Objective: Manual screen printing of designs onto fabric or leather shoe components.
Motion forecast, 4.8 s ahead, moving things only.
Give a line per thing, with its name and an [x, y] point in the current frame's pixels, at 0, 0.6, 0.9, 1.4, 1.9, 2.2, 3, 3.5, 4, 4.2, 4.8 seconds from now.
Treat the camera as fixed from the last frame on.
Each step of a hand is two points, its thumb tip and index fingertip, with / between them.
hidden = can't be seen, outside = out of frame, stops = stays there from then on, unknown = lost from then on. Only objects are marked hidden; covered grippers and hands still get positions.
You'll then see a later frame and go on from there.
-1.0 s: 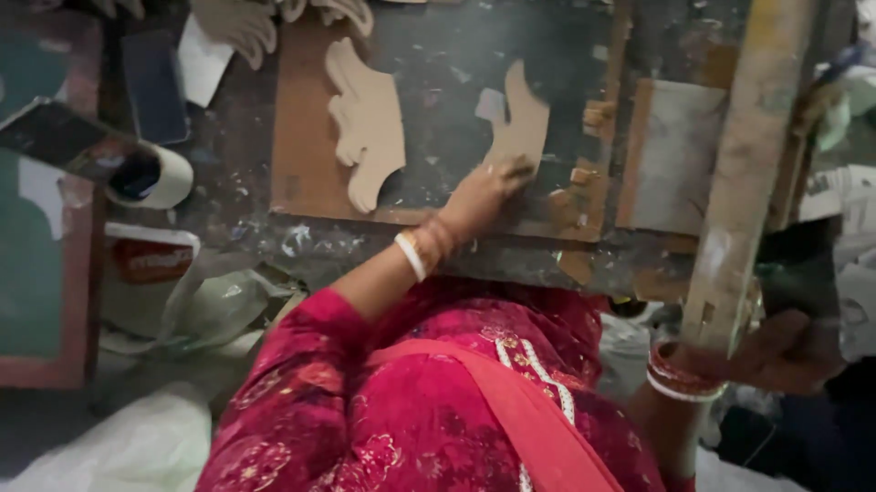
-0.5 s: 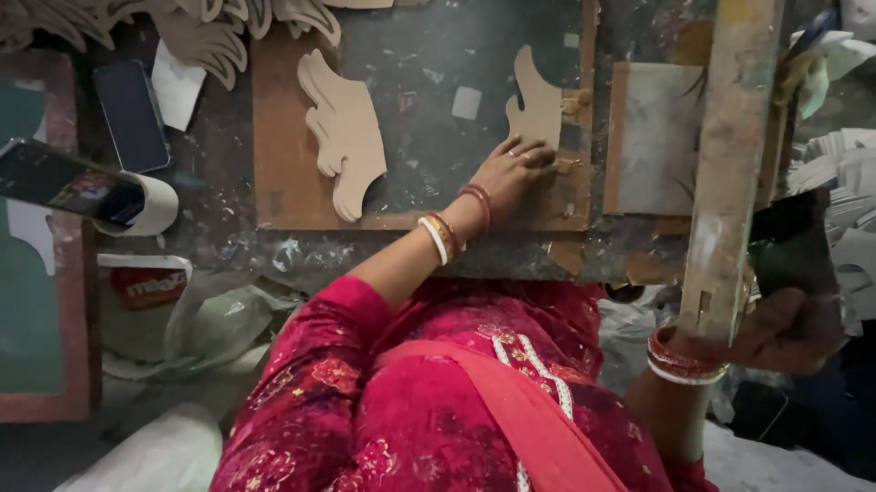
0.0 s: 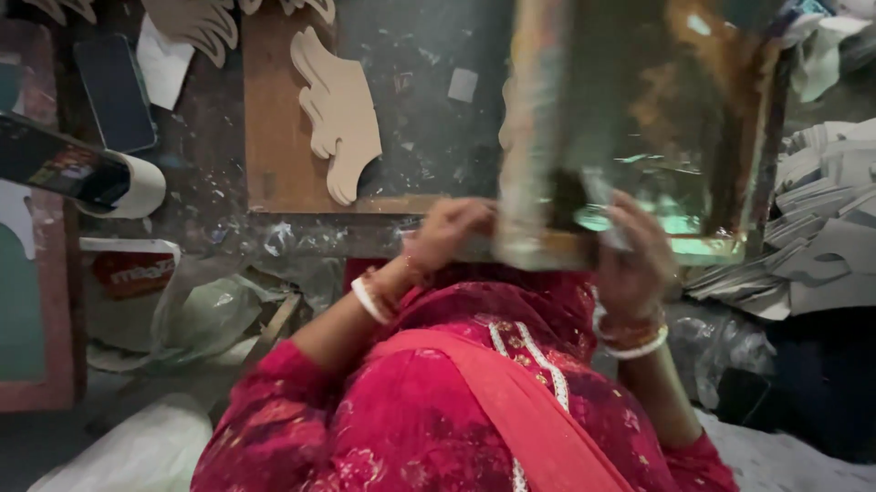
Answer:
wooden screen printing frame: [641, 109] [597, 87] [600, 82] [611, 74] [712, 71] [712, 87] [792, 98] [745, 101] [590, 79] [592, 84] [595, 97]
small flat squeegee: [605, 212] [502, 134] [513, 40] [553, 205] [766, 185] [769, 215] [854, 218] [800, 200] [505, 98] [498, 34] [529, 206]
beige wing-shaped shoe piece: [506, 116] hidden hidden hidden [521, 96] hidden hidden hidden hidden hidden hidden
beige wing-shaped shoe piece: [345, 113] [345, 113] [345, 113] [345, 113] [345, 113] [310, 109] [520, 37] [521, 91] hidden hidden hidden
left hand: [484, 209]/[502, 210] [455, 233]/[433, 219] [460, 240]/[435, 226] [488, 261]/[477, 228] [505, 83]/[502, 87] [366, 105]/[340, 80] [535, 111]/[553, 89] [529, 170]/[543, 161] [458, 247]/[432, 229] [452, 248]/[432, 235] [472, 253]/[455, 232]
right hand: [609, 223]/[616, 208] [513, 145]/[496, 124] [515, 59]/[502, 36] [552, 212]/[554, 200] [762, 223]/[761, 224] [754, 258]/[805, 261] [826, 259]/outside [758, 240]/[818, 235] [525, 121]/[508, 94] [509, 52]/[498, 29] [539, 223]/[529, 201]

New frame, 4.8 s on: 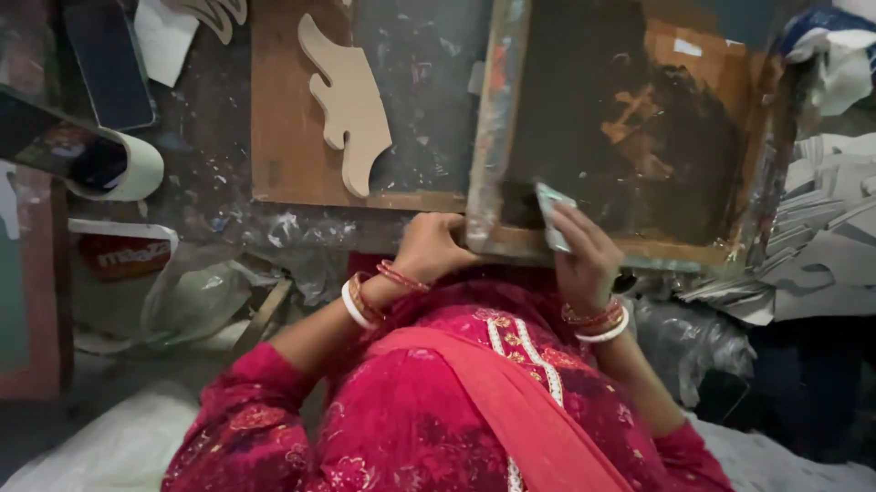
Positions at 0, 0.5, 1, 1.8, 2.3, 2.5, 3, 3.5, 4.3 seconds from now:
wooden screen printing frame: [632, 109] [725, 123] [709, 123] [752, 84] [778, 89] [769, 82] [783, 99] [800, 118] [776, 149]
small flat squeegee: [554, 216] [748, 239] [758, 235] [791, 237] [816, 229] [798, 221] [813, 240] [829, 261] [814, 257]
beige wing-shaped shoe piece: hidden [568, 104] [553, 83] [553, 83] [553, 83] [563, 78] outside stops
beige wing-shaped shoe piece: [352, 102] [352, 102] [352, 102] [352, 102] [352, 102] [352, 102] [348, 121] [439, 146] [569, 119]
left hand: [493, 259]/[476, 236] [536, 97]/[532, 93] [430, 87]/[425, 85] [541, 25]/[527, 29] outside [550, 38]/[536, 28] [399, 51]/[380, 49] [468, 191]/[465, 182] [551, 177]/[575, 167]
right hand: [562, 233]/[555, 211] [745, 251]/[755, 251] [752, 272]/[766, 265] [782, 271]/[776, 270] [727, 258]/[805, 271] [766, 275]/[788, 253] [807, 285]/[794, 294] [794, 337]/[836, 304] [814, 294]/[842, 286]

